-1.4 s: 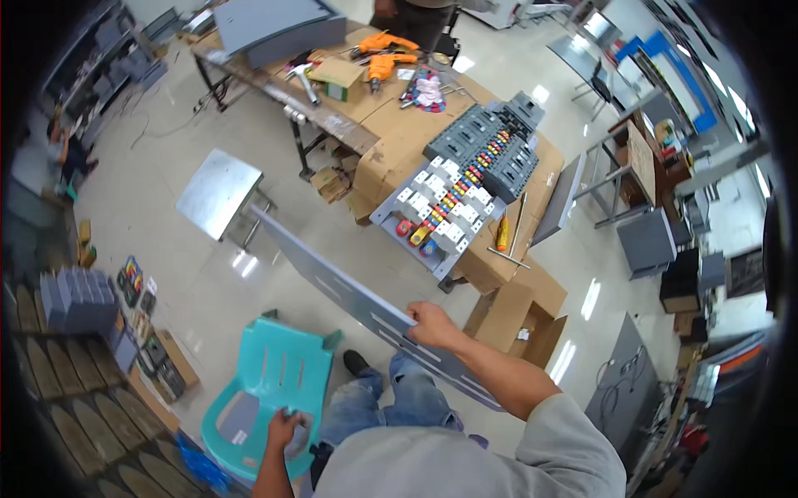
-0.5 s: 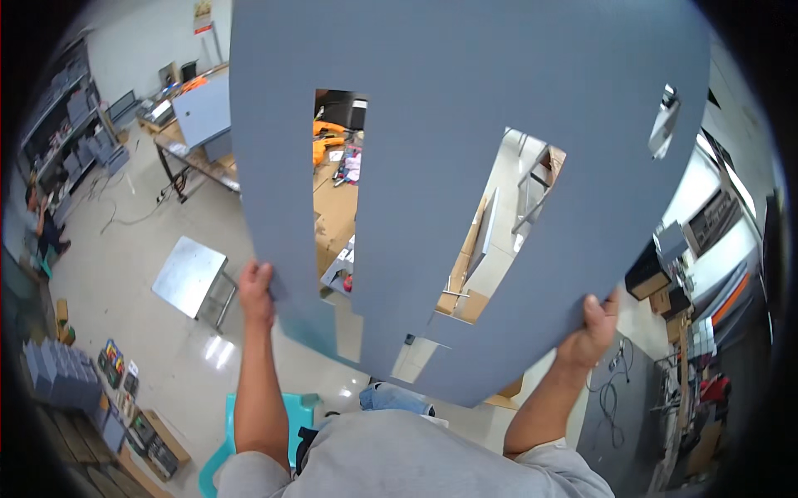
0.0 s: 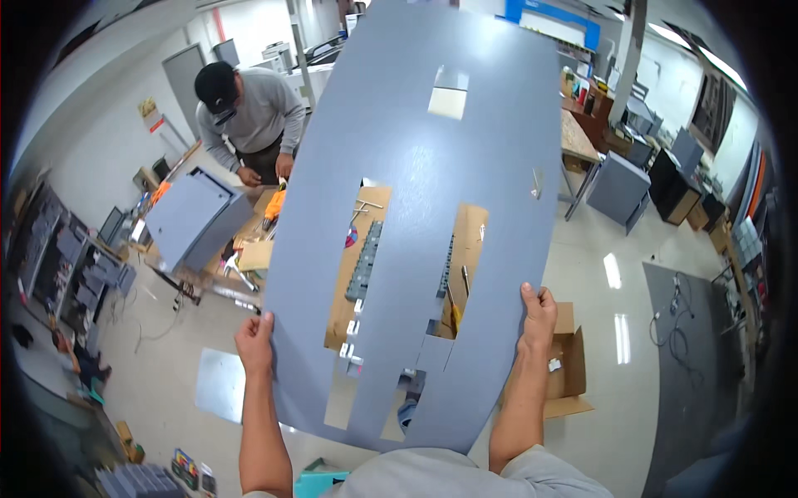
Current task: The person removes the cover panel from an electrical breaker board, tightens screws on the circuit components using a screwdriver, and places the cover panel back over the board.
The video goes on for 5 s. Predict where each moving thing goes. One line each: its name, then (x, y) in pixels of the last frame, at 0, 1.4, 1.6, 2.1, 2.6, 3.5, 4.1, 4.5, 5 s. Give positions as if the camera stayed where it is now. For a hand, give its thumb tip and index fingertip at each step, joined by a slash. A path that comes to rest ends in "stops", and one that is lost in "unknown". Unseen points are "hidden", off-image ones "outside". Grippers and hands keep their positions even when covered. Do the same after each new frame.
gray metal cover panel with cutouts: (418, 218) (408, 253) stops
left hand: (267, 313)/(267, 329) (319, 300)/(320, 304) (317, 319)/(317, 324) (315, 326)/(315, 330) (311, 329)/(313, 338) (313, 332)/(314, 338) stops
right hand: (524, 284)/(527, 294) (456, 368)/(465, 366) (457, 380)/(457, 383) (460, 376)/(459, 380) stops

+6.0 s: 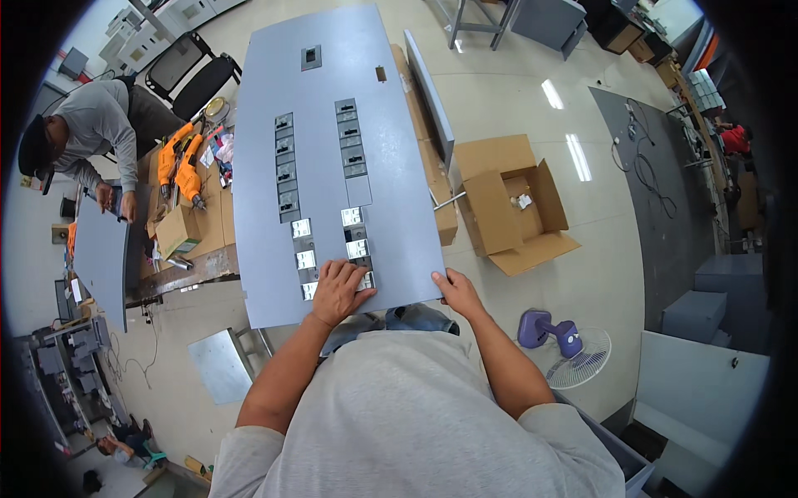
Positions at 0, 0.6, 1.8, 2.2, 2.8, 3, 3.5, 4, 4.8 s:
left hand: (374, 290)/(366, 270) (375, 293)/(365, 272) (259, 262)/(253, 269) (257, 263)/(251, 270) (261, 260)/(256, 268) (260, 262)/(254, 270) (259, 260)/(255, 268) (264, 258)/(261, 266) (261, 264)/(257, 268)
right hand: (433, 275)/(439, 284) (433, 273)/(437, 280) (435, 243)/(442, 240) (433, 239)/(438, 239) (438, 239)/(450, 240) (437, 239)/(450, 239) (439, 235)/(449, 240) (441, 234)/(455, 239) (436, 236)/(450, 243)

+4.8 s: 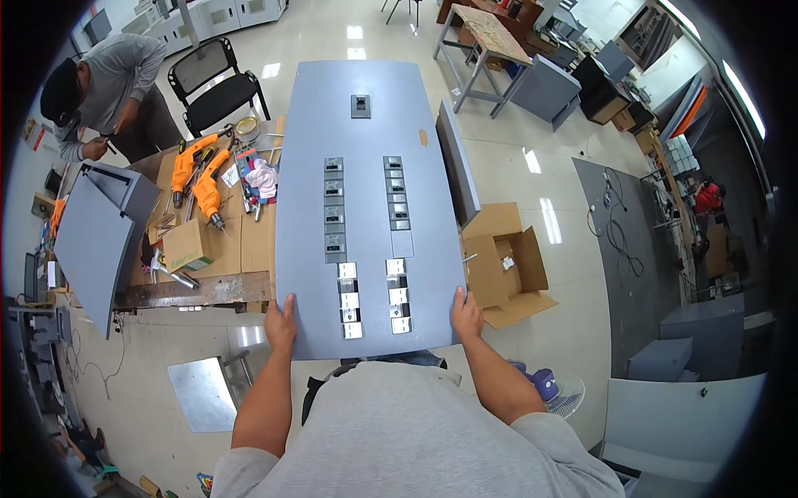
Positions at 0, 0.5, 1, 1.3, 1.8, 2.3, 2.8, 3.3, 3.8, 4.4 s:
gray metal cover panel with cutouts: (365, 197) (369, 198) (368, 198) (367, 196) (370, 196) (367, 185) (411, 143) (356, 400) (377, 418) (401, 362)
left hand: (292, 297)/(281, 300) (292, 294)/(285, 297) (291, 294)/(284, 299) (290, 294)/(284, 299) (287, 272)/(283, 278) (264, 243)/(259, 253) (274, 310)/(285, 302) (194, 356)/(207, 327) (266, 432)/(264, 425) (325, 416)/(311, 405)
right hand: (458, 290)/(464, 298) (463, 291)/(466, 297) (461, 291)/(463, 302) (461, 289)/(464, 298) (454, 242)/(457, 244) (443, 177)/(442, 185) (566, 172)/(564, 169) (551, 454)/(575, 425) (412, 438)/(408, 430) (402, 381)/(391, 378)

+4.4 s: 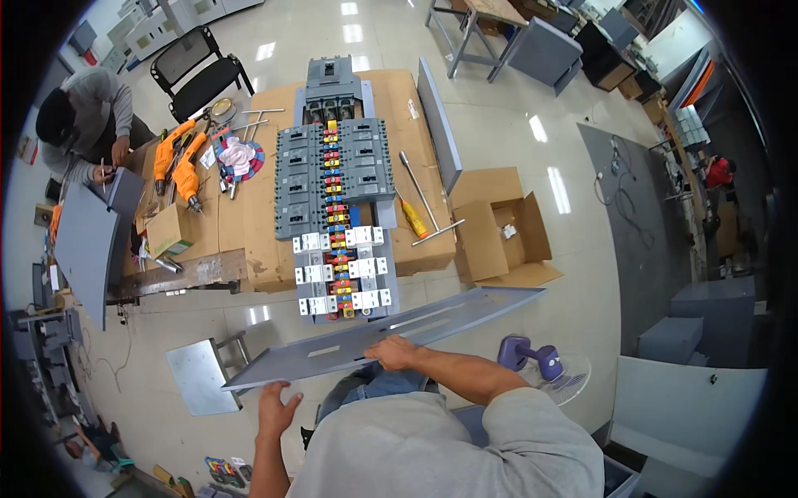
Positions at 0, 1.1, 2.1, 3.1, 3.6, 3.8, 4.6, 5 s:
gray metal cover panel with cutouts: (374, 340) hidden hidden (472, 235) stops
yellow-handled screwdriver: (413, 217) (413, 217) (413, 217) (413, 217) (413, 217) (413, 217) (494, 264) (380, 282)
left hand: (301, 398)/(288, 387) (291, 418)/(281, 416) (268, 380)/(260, 377) (283, 255)/(282, 254) (320, 229)/(318, 226) (311, 239)/(309, 238) (381, 260)/(388, 250) (388, 274)/(391, 270)

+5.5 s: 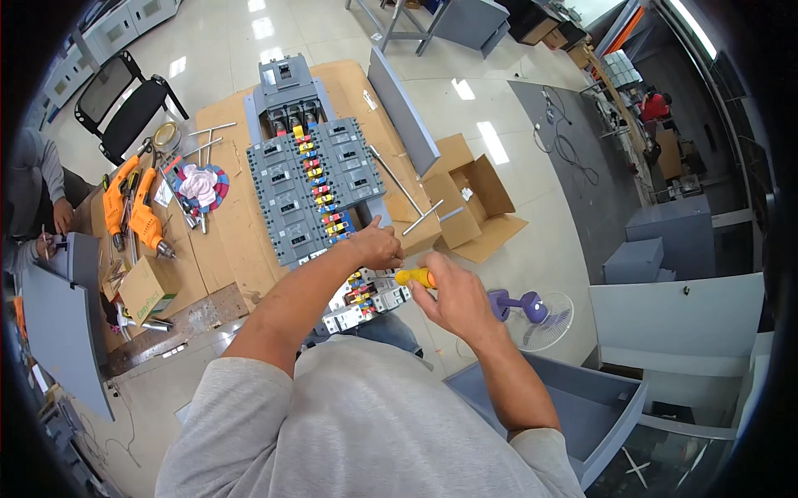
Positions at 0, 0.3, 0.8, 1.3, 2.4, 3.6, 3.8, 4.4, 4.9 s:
yellow-handled screwdriver: (415, 276) (396, 286) (400, 277) (391, 273) (400, 272) (384, 267) (386, 263) (405, 260) (400, 262)
right hand: (415, 282)/(429, 268) (401, 303)/(396, 276) (392, 292)/(404, 286) (391, 297)/(391, 285) (404, 280)/(412, 268) (386, 283)/(390, 268) (387, 276)/(393, 263) (394, 267)/(417, 257) (400, 285)/(411, 263)

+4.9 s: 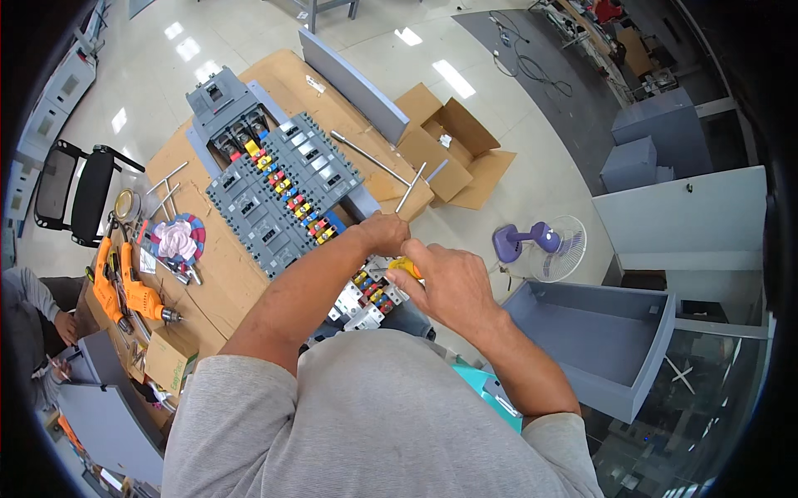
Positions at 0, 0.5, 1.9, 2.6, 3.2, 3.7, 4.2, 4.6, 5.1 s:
yellow-handled screwdriver: (403, 266) (402, 273) (418, 285) (408, 285) (425, 276) (419, 282) (413, 291) (414, 283) (397, 290)
right hand: (409, 285)/(414, 259) (402, 289)/(402, 265) (417, 290)/(423, 283) (400, 303)/(404, 278) (418, 303)/(410, 285) (418, 306)/(422, 291) (406, 316)/(412, 290) (402, 309)/(411, 286) (404, 312)/(395, 302)

